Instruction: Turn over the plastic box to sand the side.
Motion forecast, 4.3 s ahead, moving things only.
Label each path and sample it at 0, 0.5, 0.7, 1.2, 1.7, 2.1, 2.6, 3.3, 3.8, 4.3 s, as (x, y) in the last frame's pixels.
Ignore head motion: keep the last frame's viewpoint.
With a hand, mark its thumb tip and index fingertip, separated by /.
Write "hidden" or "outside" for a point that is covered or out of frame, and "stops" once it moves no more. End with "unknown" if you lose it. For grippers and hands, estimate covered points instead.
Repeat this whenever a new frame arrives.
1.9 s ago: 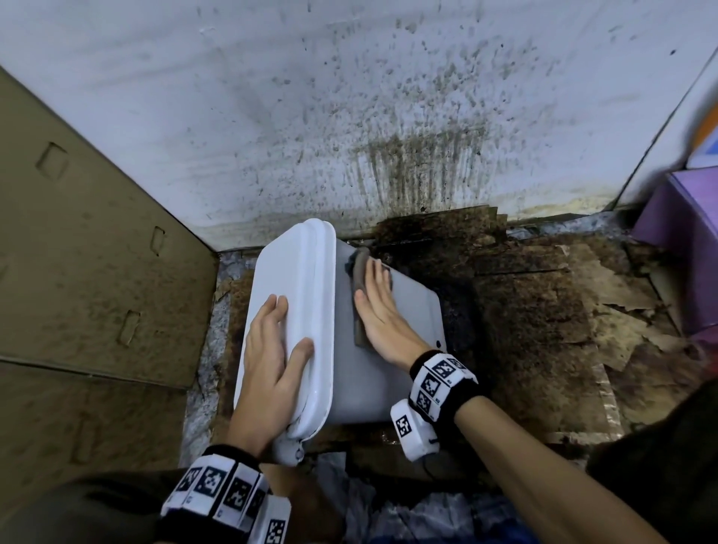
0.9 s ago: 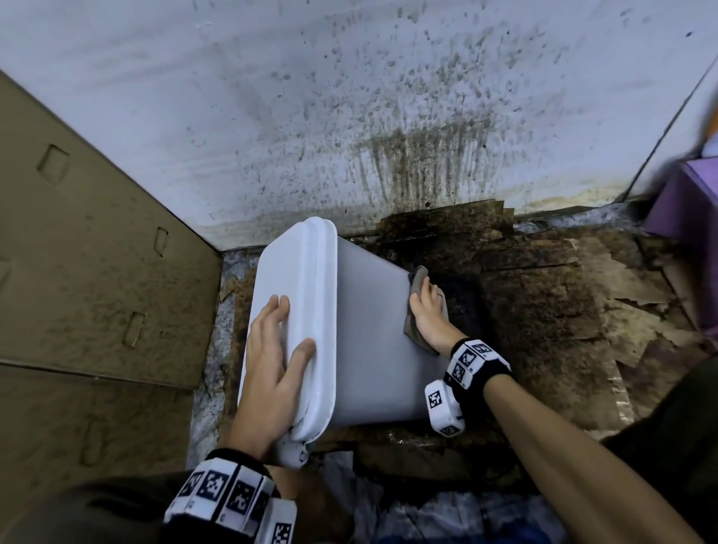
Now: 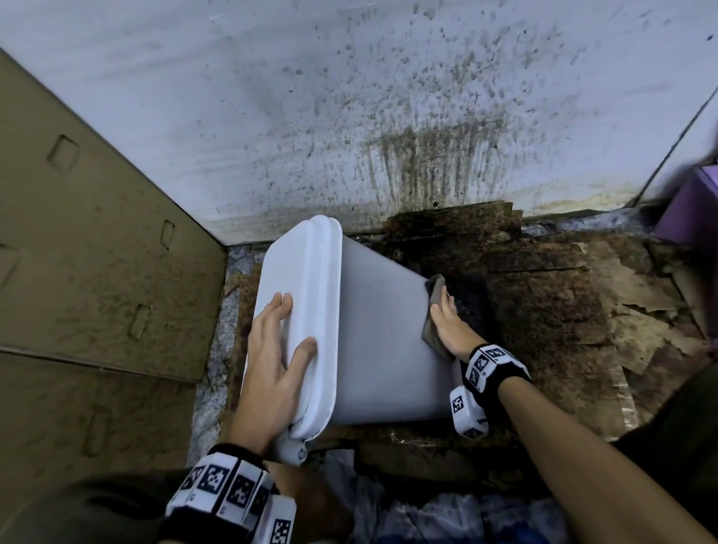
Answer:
dark folded sandpaper sheet: (434, 312) (383, 282) (358, 279) (420, 291) (428, 301) (357, 289) (415, 292) (389, 309) (386, 340) (410, 342)
right hand: (430, 302)/(439, 286) (383, 279)/(388, 252) (357, 278)/(362, 242) (418, 285)/(425, 269) (424, 286)/(434, 275) (357, 284)/(361, 254) (412, 292)/(422, 271) (391, 312)/(394, 294) (388, 352)/(391, 314) (406, 357)/(416, 330)

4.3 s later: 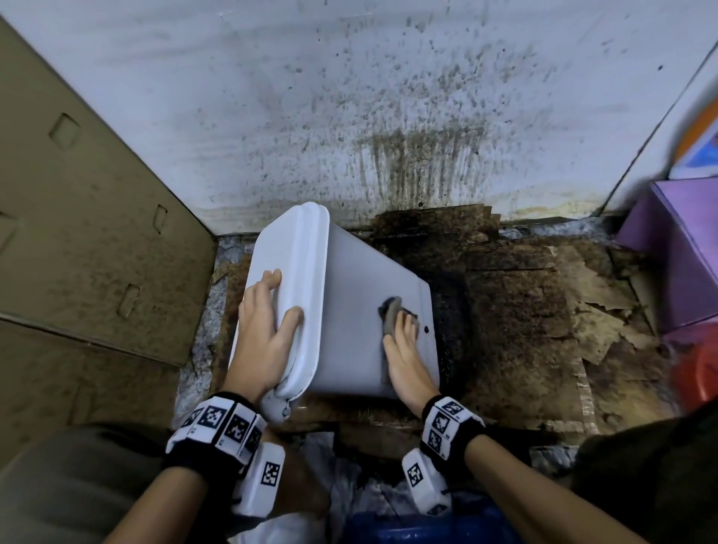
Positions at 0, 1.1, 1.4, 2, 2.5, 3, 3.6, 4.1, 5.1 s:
dark folded sandpaper sheet: (392, 325) (385, 319) (336, 310) (406, 324) (352, 303) (349, 313) (390, 325) (343, 315) (332, 327)
right hand: (387, 338)/(397, 315) (381, 331)/(392, 304) (331, 329)/(338, 290) (403, 319)/(413, 299) (350, 321)/(355, 285) (352, 326)/(355, 287) (387, 333)/(397, 303) (344, 333)/(348, 292) (328, 342)/(342, 303)

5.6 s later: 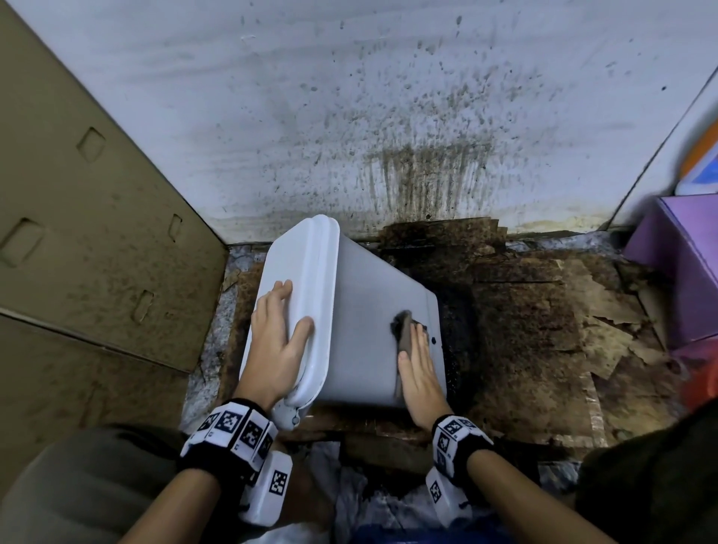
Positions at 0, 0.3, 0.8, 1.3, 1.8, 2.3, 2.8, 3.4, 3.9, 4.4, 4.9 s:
dark folded sandpaper sheet: (404, 343) (424, 351) (343, 320) (377, 338) (403, 339) (360, 326) (412, 350) (355, 330) (415, 348) (363, 321) (398, 339)
left hand: (305, 317)/(293, 286) (306, 315)/(295, 284) (307, 314)/(295, 282) (297, 318)/(286, 286) (314, 312)/(298, 282) (322, 312)/(304, 280) (320, 315)/(304, 282) (315, 313)/(299, 281) (318, 314)/(303, 282) (317, 310)/(302, 279) (320, 318)/(305, 283)
right hand: (403, 354)/(415, 327) (422, 358)/(433, 347) (341, 340)/(352, 307) (377, 350)/(386, 317) (400, 350)/(412, 326) (362, 345)/(369, 307) (410, 357)/(423, 331) (356, 353)/(363, 313) (413, 355)/(425, 333) (361, 327)/(374, 298) (400, 353)/(408, 324)

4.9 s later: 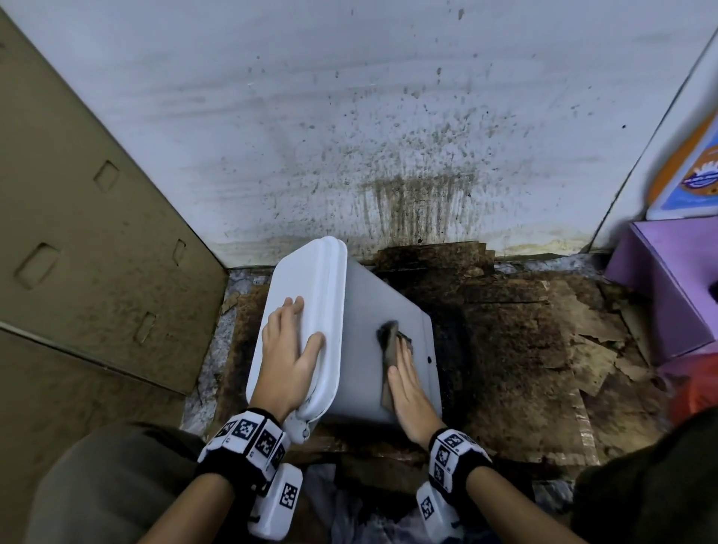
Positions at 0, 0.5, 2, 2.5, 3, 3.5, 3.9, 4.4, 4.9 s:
grey plastic box with white lid: (341, 335) (341, 336) (377, 340) (406, 340) (419, 342) (400, 345) (395, 342) (396, 335) (407, 328)
dark folded sandpaper sheet: (390, 356) (398, 364) (425, 309) (467, 312) (486, 348) (458, 335) (477, 280) (473, 253) (528, 290)
left hand: (316, 334)/(302, 302) (314, 333)/(301, 301) (360, 310)/(363, 281) (375, 322)/(358, 308) (385, 311)/(373, 281) (359, 315)/(350, 297) (357, 357)/(330, 344) (353, 367)/(347, 361) (329, 313)/(323, 328)
right hand: (392, 369)/(400, 341) (397, 370)/(410, 350) (427, 314)/(428, 285) (465, 317)/(461, 295) (479, 356)/(485, 336) (452, 344)/(477, 320) (477, 276)/(495, 265) (482, 251)/(476, 242) (528, 299)/(527, 288)

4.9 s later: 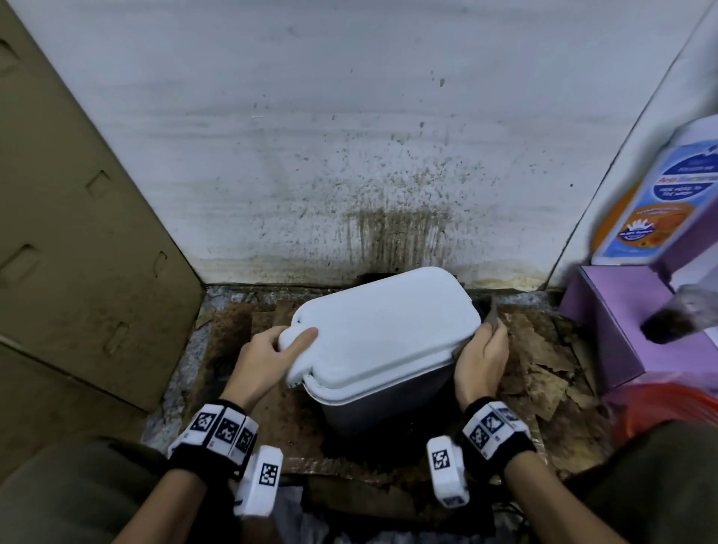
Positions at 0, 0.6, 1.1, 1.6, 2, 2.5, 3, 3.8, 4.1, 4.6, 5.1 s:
grey plastic box with white lid: (384, 347) (376, 343) (380, 343) (384, 348) (342, 341) (323, 336) (316, 336) (299, 337) (300, 335) (302, 332) (307, 333)
dark folded sandpaper sheet: (490, 317) (470, 307) (472, 300) (481, 317) (435, 315) (434, 333) (352, 296) (378, 338) (346, 313) (339, 311) (379, 328)
left hand: (314, 328)/(306, 342) (308, 326)/(281, 333) (307, 321)/(292, 322) (314, 313)/(288, 290) (404, 317)/(389, 284) (355, 306)/(341, 269) (319, 304)/(311, 266) (280, 301)/(276, 267) (281, 302)/(275, 266) (297, 299)/(288, 264) (309, 302)/(301, 264)
right hand: (490, 325)/(490, 316) (478, 314)/(471, 302) (477, 307)/(465, 304) (486, 323)/(473, 319) (442, 311)/(424, 303) (451, 317)/(433, 307) (352, 310)/(359, 284) (382, 342)/(390, 324) (351, 323)/(356, 300) (346, 315)/(348, 288) (383, 334)/(387, 315)

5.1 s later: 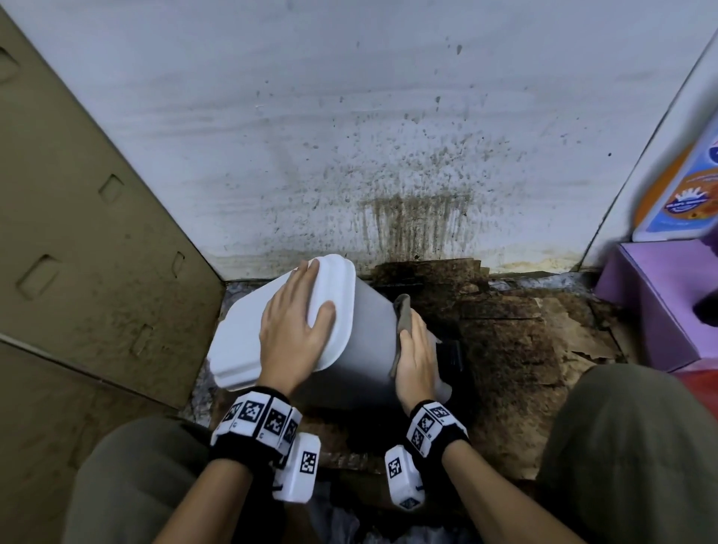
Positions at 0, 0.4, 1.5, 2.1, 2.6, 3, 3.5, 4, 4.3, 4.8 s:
dark folded sandpaper sheet: (402, 323) (363, 292) (364, 284) (420, 329) (373, 288) (381, 305) (408, 318) (373, 318) (423, 355) (387, 310)
left hand: (326, 301)/(316, 261) (330, 301)/(317, 261) (331, 301)/(321, 260) (341, 308)/(330, 264) (340, 303)/(330, 262) (331, 302)/(321, 261) (325, 301)/(316, 261) (338, 298)/(327, 258) (338, 297)/(326, 258) (344, 299)/(332, 258)
right hand: (406, 330)/(409, 309) (366, 309)/(368, 276) (366, 299)/(369, 269) (423, 334)/(425, 317) (378, 302)/(378, 272) (389, 307)/(385, 285) (416, 318)/(410, 302) (382, 330)/(386, 298) (428, 360)/(436, 337) (392, 317)/(395, 293)

